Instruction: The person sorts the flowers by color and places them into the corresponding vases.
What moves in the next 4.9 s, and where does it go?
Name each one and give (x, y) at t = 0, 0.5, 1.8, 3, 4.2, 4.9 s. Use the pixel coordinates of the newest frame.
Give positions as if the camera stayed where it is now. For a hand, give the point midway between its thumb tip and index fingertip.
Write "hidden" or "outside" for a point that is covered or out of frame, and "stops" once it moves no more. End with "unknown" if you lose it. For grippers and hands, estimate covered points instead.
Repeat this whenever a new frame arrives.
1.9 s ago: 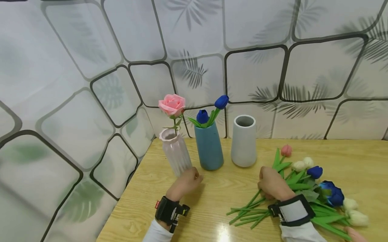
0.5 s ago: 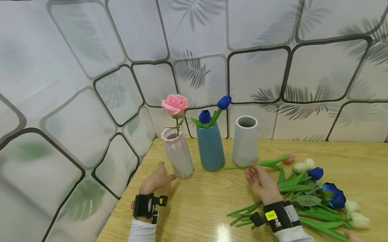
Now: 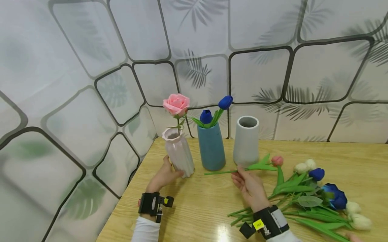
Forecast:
pink tulip: (256, 167) (247, 171) (228, 201) (198, 134) (167, 129) (168, 130)
right hand: (237, 167) (226, 169) (204, 170) (177, 134) (172, 142) (191, 174)

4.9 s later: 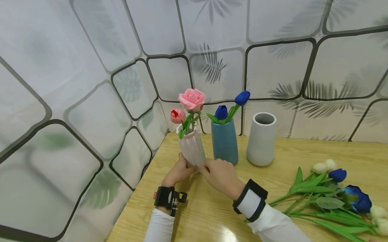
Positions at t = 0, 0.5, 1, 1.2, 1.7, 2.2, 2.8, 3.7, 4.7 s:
blue tulip: (308, 188) (308, 188) (308, 188) (308, 188) (308, 188) (310, 189) (310, 189) (296, 180) (295, 181)
left hand: (192, 158) (195, 164) (196, 172) (196, 172) (197, 173) (198, 172) (197, 174) (196, 174) (218, 154)
right hand: (205, 170) (237, 183) (262, 196) (265, 200) (266, 202) (259, 197) (262, 199) (259, 178) (271, 179)

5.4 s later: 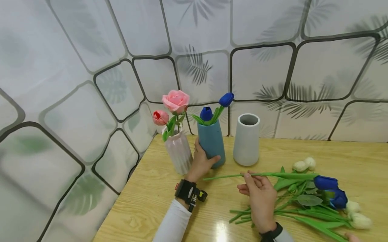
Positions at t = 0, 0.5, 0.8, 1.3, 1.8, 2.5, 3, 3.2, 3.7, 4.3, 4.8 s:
blue tulip: (284, 175) (270, 206) (257, 197) (251, 170) (235, 134) (217, 114) (210, 117) stops
right hand: (247, 171) (239, 174) (237, 163) (224, 137) (214, 122) (213, 127) (216, 129) (216, 145) (233, 172) (252, 192) (258, 201)

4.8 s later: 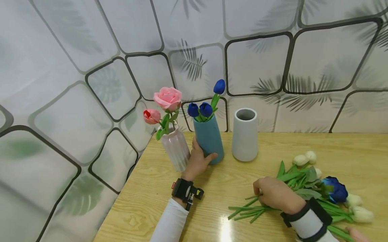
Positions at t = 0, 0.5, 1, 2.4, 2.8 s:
blue rose: (319, 189) (315, 188) (314, 182) (311, 179) (308, 175)
right hand: (257, 197) (251, 190) (259, 165) (274, 168) (271, 166)

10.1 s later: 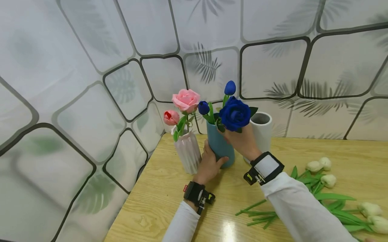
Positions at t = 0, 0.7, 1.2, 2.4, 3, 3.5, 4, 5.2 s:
blue rose: (234, 118) (209, 124) (216, 115) (213, 121) stops
white tulip: (300, 178) (300, 178) (300, 178) (300, 178) (300, 178) (301, 179) (292, 170) (294, 173)
left hand: (216, 147) (217, 147) (216, 147) (216, 157) (224, 172) (226, 176) (231, 176) (243, 166)
right hand: (226, 129) (218, 126) (224, 128) (261, 170) (280, 185) (277, 194) (276, 172) (278, 173)

